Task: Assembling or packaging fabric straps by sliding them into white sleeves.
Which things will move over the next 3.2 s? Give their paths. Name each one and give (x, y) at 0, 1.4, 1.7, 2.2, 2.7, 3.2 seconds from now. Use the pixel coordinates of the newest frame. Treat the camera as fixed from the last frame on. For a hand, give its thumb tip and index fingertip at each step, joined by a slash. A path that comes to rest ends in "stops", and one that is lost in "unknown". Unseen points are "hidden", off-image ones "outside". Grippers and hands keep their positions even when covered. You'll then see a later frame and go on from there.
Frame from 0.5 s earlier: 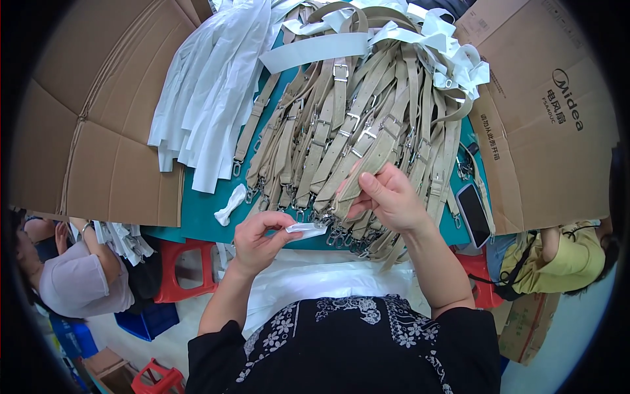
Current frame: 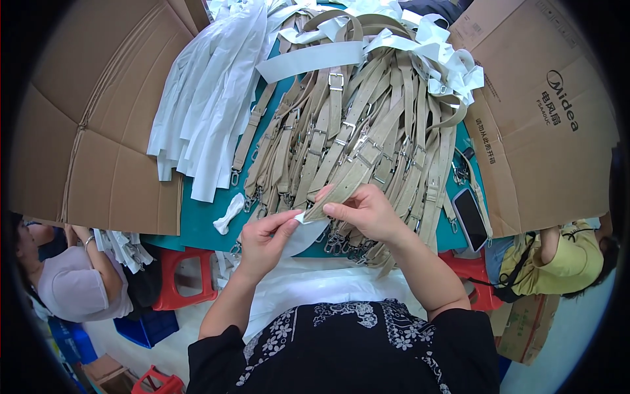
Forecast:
beige fabric strap with metal buckle: (365, 160) (342, 162) (360, 159) (339, 168) (339, 170) (341, 184)
white sleeve: (305, 232) (274, 250) (272, 243) (272, 240) (266, 242) (265, 251)
left hand: (295, 224)/(295, 212) (272, 240)/(272, 230) (268, 235)/(263, 226) (275, 235)/(267, 230) (266, 230)/(261, 229) (268, 238)/(262, 236)
right hand: (329, 208)/(320, 201) (348, 162)/(328, 166) (324, 181)/(316, 177) (285, 229)/(278, 219) (277, 231)/(273, 224) (284, 221)/(277, 214)

